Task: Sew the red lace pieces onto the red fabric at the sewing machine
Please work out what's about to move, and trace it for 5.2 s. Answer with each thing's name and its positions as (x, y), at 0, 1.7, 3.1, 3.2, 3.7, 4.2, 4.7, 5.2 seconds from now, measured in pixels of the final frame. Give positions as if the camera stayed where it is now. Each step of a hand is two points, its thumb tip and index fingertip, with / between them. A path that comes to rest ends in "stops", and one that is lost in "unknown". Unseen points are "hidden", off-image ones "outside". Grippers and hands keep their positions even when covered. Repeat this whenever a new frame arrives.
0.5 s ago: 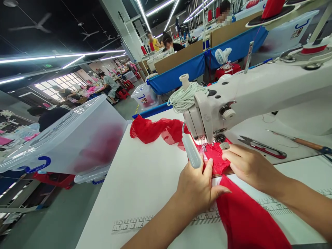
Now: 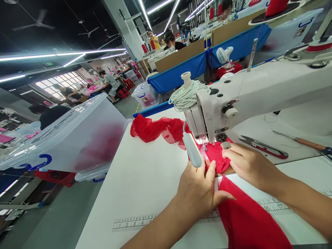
red fabric piece with lace: (241, 207) (234, 200) (240, 201) (240, 202) (238, 203) (238, 202) stops
right hand: (235, 156)/(229, 164) (223, 160)/(215, 155) (227, 158)/(225, 165) (228, 159)/(226, 166) (236, 156)/(230, 163) (229, 161)/(215, 162) (227, 159)/(216, 160) (231, 158)/(215, 159)

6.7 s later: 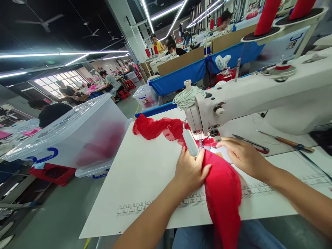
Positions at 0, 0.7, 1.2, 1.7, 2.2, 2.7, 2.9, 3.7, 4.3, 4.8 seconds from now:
red fabric piece with lace: (222, 187) (226, 185) (229, 195) (229, 190) (225, 183) (224, 196) (227, 191) (223, 191) (220, 187) (218, 185)
left hand: (208, 164)/(202, 151) (194, 186)/(200, 182) (210, 179)/(210, 186) (217, 170)/(221, 175) (203, 178)/(209, 187) (224, 169)/(216, 175) (213, 168)/(211, 173) (213, 166)/(213, 173) (205, 168)/(207, 162) (202, 162)/(196, 165)
right hand: (229, 147)/(218, 149) (236, 160)/(234, 161) (233, 172)/(231, 163) (250, 205)/(240, 195) (229, 168)/(222, 161) (228, 182)/(226, 188) (239, 177)/(243, 187) (231, 174)/(234, 182) (227, 183)/(226, 188) (213, 168)/(205, 167)

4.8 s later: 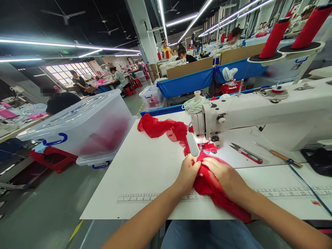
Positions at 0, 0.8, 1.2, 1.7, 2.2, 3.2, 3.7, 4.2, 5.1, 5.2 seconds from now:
red fabric piece with lace: (213, 185) (219, 180) (219, 179) (219, 178) (220, 178) (220, 177) (219, 176) stops
left hand: (201, 163)/(196, 165) (209, 170)/(205, 158) (213, 174)/(204, 157) (213, 174)/(205, 155) (211, 172)/(205, 154) (209, 171)/(206, 160) (214, 183)/(206, 159) (212, 178)/(205, 156) (214, 177)/(205, 161) (215, 181)/(207, 160)
right hand: (211, 169)/(203, 168) (223, 164)/(212, 166) (221, 162)/(212, 163) (220, 160)/(213, 163) (218, 160)/(211, 161) (220, 164)/(210, 164) (222, 163)/(211, 163) (220, 159)/(211, 159) (224, 161)/(213, 164) (226, 162)/(213, 165)

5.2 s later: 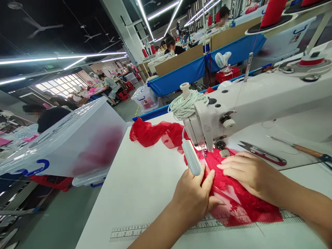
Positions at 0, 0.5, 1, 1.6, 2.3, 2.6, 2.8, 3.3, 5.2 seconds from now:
red fabric piece with lace: (233, 190) (232, 188) (230, 182) (230, 183) (229, 180) (229, 177) (225, 171) (215, 161) (223, 172)
left hand: (229, 205)/(213, 171) (229, 207)/(211, 168) (223, 195)/(208, 164) (223, 195)/(210, 164) (227, 201)/(212, 170) (216, 197)/(212, 199) (210, 186)/(215, 189) (211, 163)/(194, 168) (226, 198)/(213, 174)
right hand: (239, 172)/(222, 177) (236, 169)/(221, 174) (233, 164)/(219, 168) (235, 163)/(217, 167) (235, 165)/(220, 166) (257, 205)/(236, 188) (247, 185)/(236, 186) (227, 160)/(225, 165) (228, 164)/(230, 173)

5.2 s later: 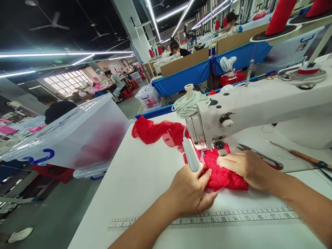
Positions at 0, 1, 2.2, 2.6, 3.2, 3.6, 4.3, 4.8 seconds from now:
red fabric piece with lace: (220, 172) (220, 173) (219, 170) (220, 169) (219, 167) (218, 170) (214, 163) (214, 162)
left hand: (221, 195)/(210, 173) (221, 206)/(210, 170) (223, 199)/(209, 168) (226, 206)/(210, 168) (220, 193)/(207, 163) (205, 172)/(207, 175) (208, 165)/(199, 174) (216, 179)/(201, 172)
right hand: (225, 164)/(227, 173) (228, 162)/(223, 170) (231, 160)/(228, 169) (230, 159)/(224, 167) (227, 156)/(220, 162) (233, 164)/(211, 166) (222, 161)/(219, 166) (226, 154)/(219, 156)

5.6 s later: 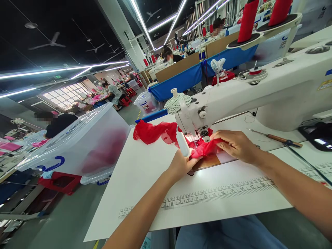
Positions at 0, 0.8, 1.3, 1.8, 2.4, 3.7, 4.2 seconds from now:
red fabric piece with lace: (203, 147) (205, 158) (206, 158) (206, 158) (207, 157) (205, 154) (200, 148)
left hand: (199, 156)/(192, 163) (207, 183)/(203, 162) (209, 183)/(205, 160) (211, 181)/(206, 158) (206, 171)/(202, 155) (211, 175)/(200, 154) (193, 161)/(200, 161)
right hand: (215, 142)/(214, 146) (221, 156)/(217, 163) (216, 158)/(219, 163) (219, 156)/(218, 162) (218, 153)/(216, 157) (212, 152)/(210, 153) (202, 152)/(212, 160)

